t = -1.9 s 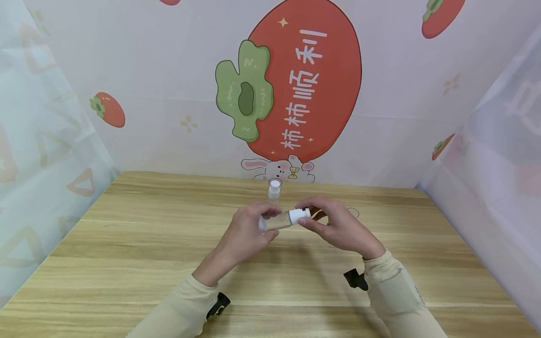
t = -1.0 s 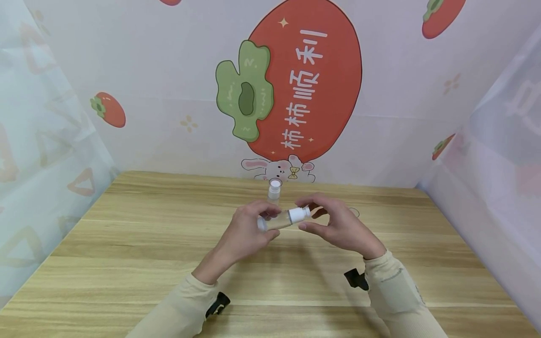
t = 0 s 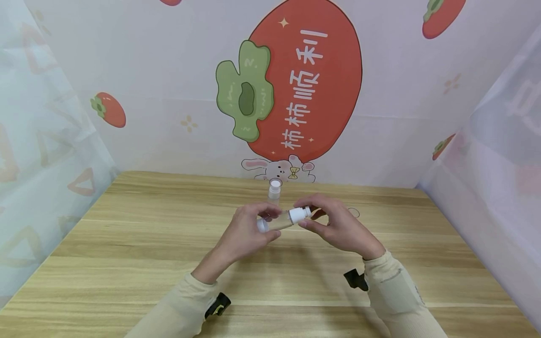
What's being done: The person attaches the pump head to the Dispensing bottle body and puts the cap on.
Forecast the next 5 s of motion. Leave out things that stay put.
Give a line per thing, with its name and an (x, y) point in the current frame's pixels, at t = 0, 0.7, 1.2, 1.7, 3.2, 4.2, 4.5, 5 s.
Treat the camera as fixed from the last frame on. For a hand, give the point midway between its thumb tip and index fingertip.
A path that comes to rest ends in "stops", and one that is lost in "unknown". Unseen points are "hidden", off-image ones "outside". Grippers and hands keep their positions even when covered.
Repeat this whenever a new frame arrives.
right hand: (293, 219) (291, 221) (293, 217) (293, 221) (294, 220) (326, 203) (333, 202) (337, 208)

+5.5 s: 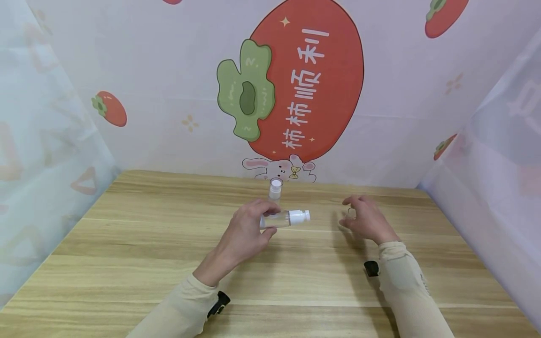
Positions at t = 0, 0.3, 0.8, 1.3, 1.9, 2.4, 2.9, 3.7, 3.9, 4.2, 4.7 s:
clear plastic cap: (351, 217) (350, 217) (349, 219) (347, 217) (342, 211) (337, 207) (333, 205) (330, 203) (328, 203) (326, 204) (320, 207)
right hand: (339, 213) (339, 215) (341, 216) (340, 212) (337, 208) (332, 205) (329, 205) (325, 204) (324, 204) (323, 206) (319, 209)

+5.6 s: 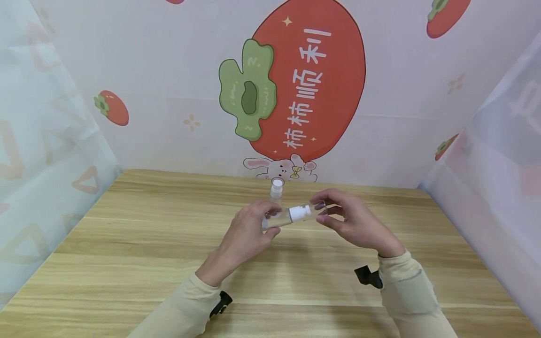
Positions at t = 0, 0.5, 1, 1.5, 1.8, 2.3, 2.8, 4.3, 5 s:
clear dispensing bottle body: (276, 220) (278, 220) (279, 220) (278, 219) (278, 219) (277, 220) (273, 218) (232, 206) (230, 208)
white pump head: (300, 213) (302, 213) (304, 213) (302, 214) (302, 213) (300, 214) (293, 210) (234, 186) (229, 190)
clear plastic cap: (314, 209) (310, 211) (305, 212) (303, 214) (303, 213) (301, 214) (294, 210) (234, 184) (229, 188)
left hand: (276, 222) (279, 223) (281, 222) (281, 223) (282, 224) (282, 224) (275, 219) (230, 199) (227, 202)
right hand: (310, 213) (307, 215) (302, 216) (301, 216) (301, 216) (298, 218) (296, 212) (295, 219) (294, 223)

